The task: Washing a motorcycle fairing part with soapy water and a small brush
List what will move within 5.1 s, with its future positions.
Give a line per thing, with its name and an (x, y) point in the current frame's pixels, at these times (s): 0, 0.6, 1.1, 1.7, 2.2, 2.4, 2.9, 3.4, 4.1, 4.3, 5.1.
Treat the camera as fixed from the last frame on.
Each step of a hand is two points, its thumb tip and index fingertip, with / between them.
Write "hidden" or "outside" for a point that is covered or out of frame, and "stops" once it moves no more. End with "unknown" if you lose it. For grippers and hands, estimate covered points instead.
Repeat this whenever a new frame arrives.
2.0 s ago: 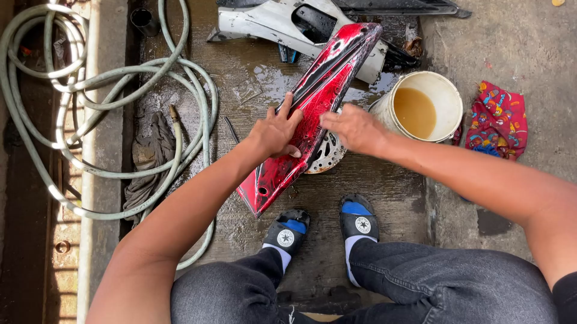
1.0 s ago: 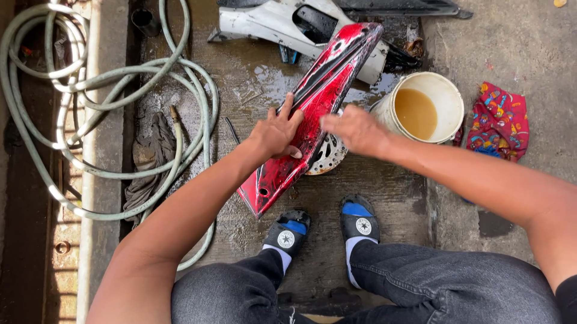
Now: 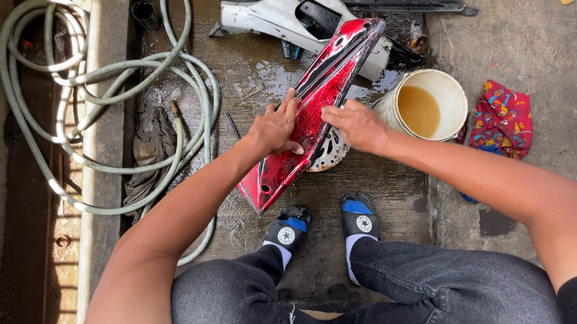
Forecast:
right hand: (338, 118)/(321, 116) (333, 112)/(314, 110) (314, 129)/(298, 128) (308, 122)/(294, 121) (321, 103)/(304, 100) (314, 127)/(300, 128) (322, 103)/(304, 100) (328, 123)/(305, 128) (337, 118)/(315, 123) (341, 113)/(315, 116) (344, 95)/(319, 94)

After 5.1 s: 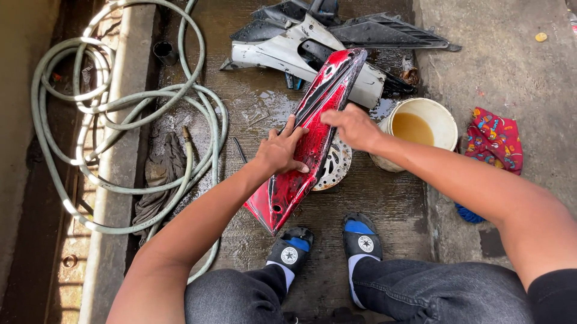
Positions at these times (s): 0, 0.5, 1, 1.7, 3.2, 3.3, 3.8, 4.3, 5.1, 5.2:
right hand: (342, 121)/(320, 120) (332, 128)/(313, 128) (319, 132)/(301, 132) (322, 148)/(305, 150) (336, 142)/(319, 145) (330, 156)/(313, 160) (332, 144)/(315, 147) (332, 154)/(315, 155) (336, 151)/(318, 152) (336, 149)/(316, 150)

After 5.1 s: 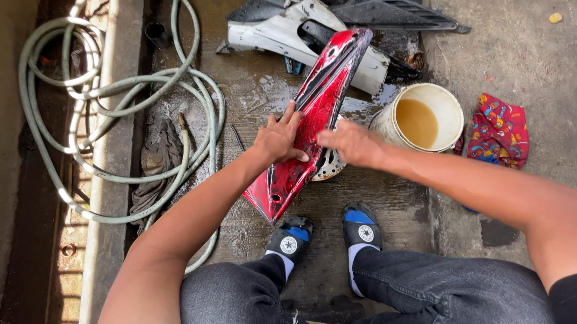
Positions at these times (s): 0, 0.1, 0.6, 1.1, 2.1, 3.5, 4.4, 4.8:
red and black motorcycle fairing panel: (314, 119) (314, 119) (314, 120) (313, 120) (314, 117) (300, 124) (326, 115) (329, 109)
small red-handled brush: (314, 144) (314, 145) (314, 146) hidden hidden (340, 136) hidden hidden
left hand: (306, 159)/(301, 117) (306, 159)/(301, 118) (306, 159)/(301, 118) (305, 159)/(301, 118) (306, 158)/(300, 115) (280, 152)/(270, 128) (308, 167)/(296, 108) (310, 167)/(295, 110)
right hand: (336, 140)/(317, 140) (336, 137)/(315, 138) (333, 144)/(313, 147) (339, 132)/(319, 136) (332, 137)/(309, 140) (350, 142)/(332, 133) (352, 137)/(332, 133) (340, 151)/(321, 151)

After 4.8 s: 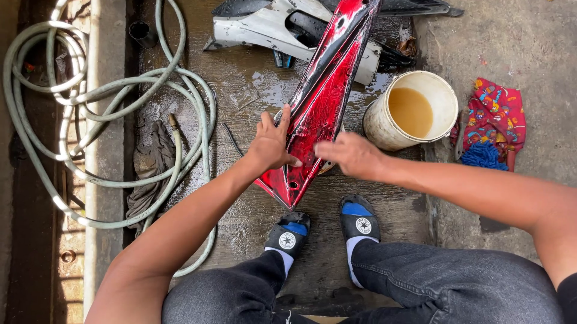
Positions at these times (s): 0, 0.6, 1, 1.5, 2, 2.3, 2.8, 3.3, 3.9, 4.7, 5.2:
red and black motorcycle fairing panel: (321, 103) (321, 102) (322, 101) (318, 102) (313, 115) (316, 103) stops
small red-handled brush: hidden hidden (303, 131) (303, 124) (300, 128) (297, 131) (294, 134) (297, 167) hidden hidden hidden
left hand: (304, 165)/(286, 105) (305, 165)/(288, 105) (306, 165)/(289, 102) (306, 166)/(289, 106) (288, 164)/(288, 109) (288, 162)/(289, 105) (288, 161)/(289, 106) (288, 162)/(291, 106) (290, 172)/(302, 111) stops
right hand: (335, 146)/(315, 148) (329, 145)/(309, 148) (329, 128)/(309, 130) (324, 121)/(305, 122) (336, 110)/(315, 105) (314, 141)/(290, 143) (315, 133)/(295, 132) (321, 159)/(297, 165) (326, 161)/(304, 164) (335, 148)/(319, 147) (342, 148)/(322, 148)

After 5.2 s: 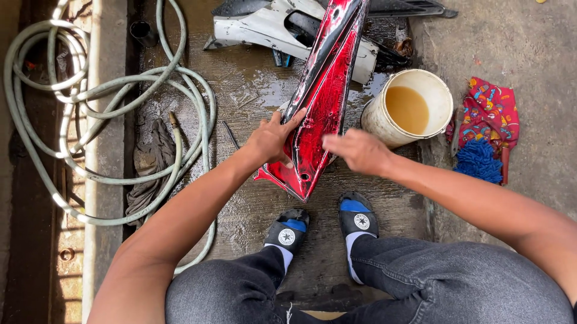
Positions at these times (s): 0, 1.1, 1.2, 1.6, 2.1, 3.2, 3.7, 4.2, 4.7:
small red-handled brush: hidden (367, 153) (366, 156) (377, 157) (377, 157) hidden (377, 165) (360, 103) hidden
right hand: (343, 143)/(323, 144) (374, 163)/(372, 153) (371, 163)/(373, 162) (418, 98)/(416, 99) (394, 76)/(388, 84) (357, 144)/(354, 143) (384, 171)/(385, 168) (371, 109)/(365, 106) (321, 118)/(309, 117)

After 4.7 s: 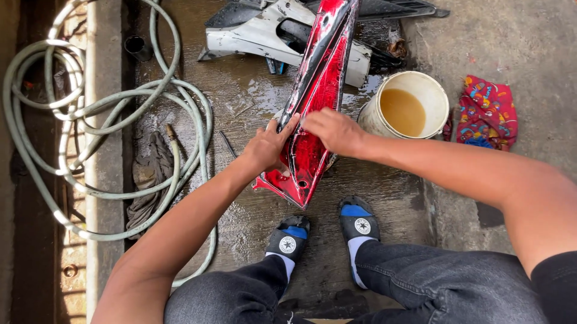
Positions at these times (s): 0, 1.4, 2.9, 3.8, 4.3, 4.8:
right hand: (315, 125)/(303, 124) (323, 141)/(309, 148) (329, 123)/(315, 124) (319, 123)/(300, 124) (324, 167)/(306, 177) (320, 159)/(303, 164)

